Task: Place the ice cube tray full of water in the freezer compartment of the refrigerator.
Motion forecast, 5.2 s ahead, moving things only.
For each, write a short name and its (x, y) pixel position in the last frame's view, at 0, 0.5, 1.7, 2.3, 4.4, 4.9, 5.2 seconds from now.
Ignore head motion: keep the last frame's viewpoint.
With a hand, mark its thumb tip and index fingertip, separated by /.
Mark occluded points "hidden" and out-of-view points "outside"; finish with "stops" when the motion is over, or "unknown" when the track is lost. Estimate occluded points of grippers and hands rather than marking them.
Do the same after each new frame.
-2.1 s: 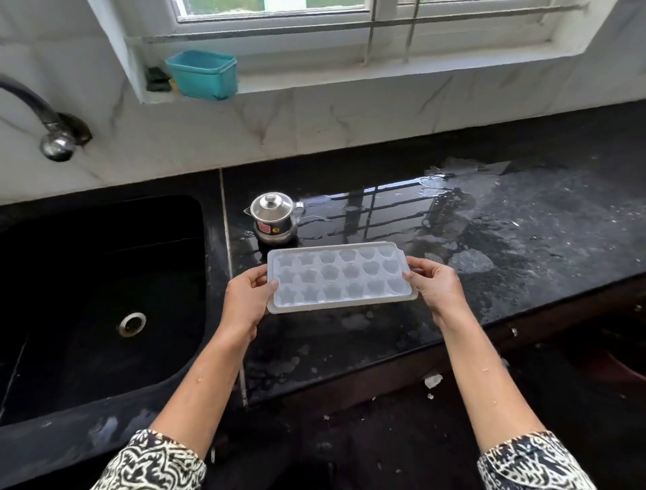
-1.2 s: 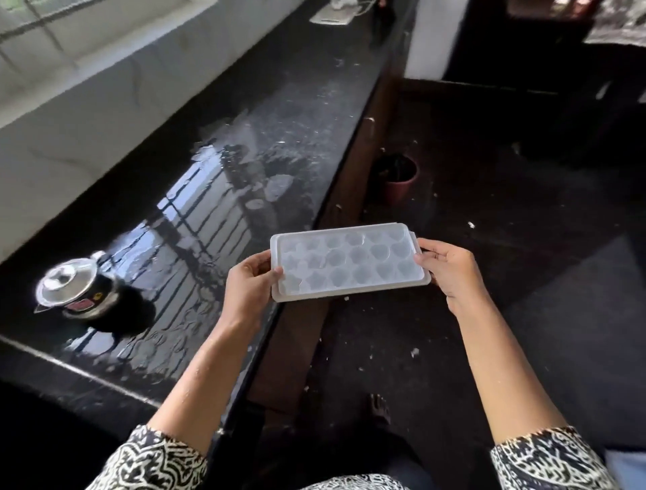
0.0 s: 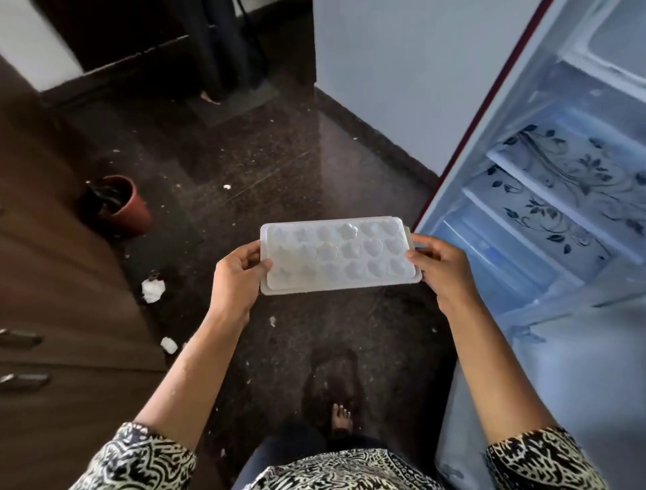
white plastic ice cube tray: (339, 255) (458, 212) (567, 177) (644, 135) outside outside outside
left hand: (268, 259)/(266, 238) (378, 206)/(380, 189) (504, 154)/(514, 144) (573, 105)/(588, 97) unknown
right hand: (407, 251)/(409, 235) (508, 244)/(515, 232) (612, 229)/(624, 221) outside outside outside unknown

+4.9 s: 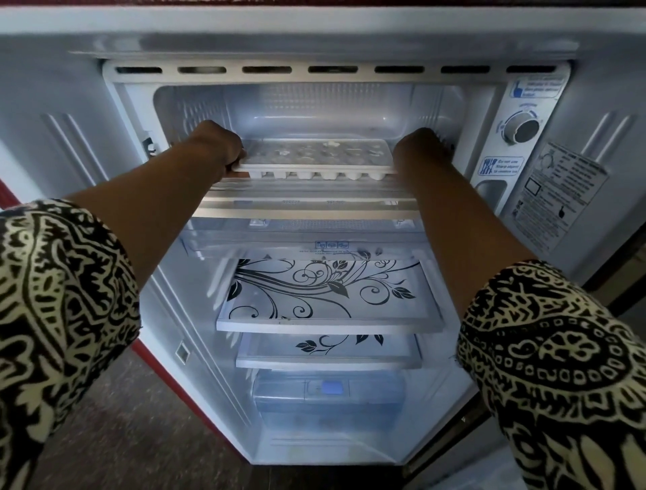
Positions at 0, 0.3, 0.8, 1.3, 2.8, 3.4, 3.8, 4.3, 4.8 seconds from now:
maroon refrigerator door: (621, 318) (621, 318) (621, 318) (621, 318) (621, 318) hidden hidden hidden outside

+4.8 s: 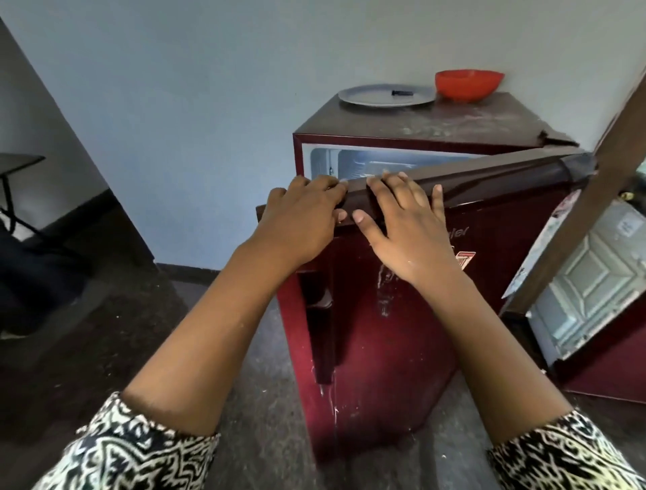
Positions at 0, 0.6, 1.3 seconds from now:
maroon refrigerator door: (409, 303) (411, 232) (399, 213)
left hand: (342, 204)/(348, 171) (346, 173)/(333, 135) (339, 179)/(339, 123)
right hand: (357, 211)/(372, 175) (337, 178)/(357, 139) (341, 179)/(355, 129)

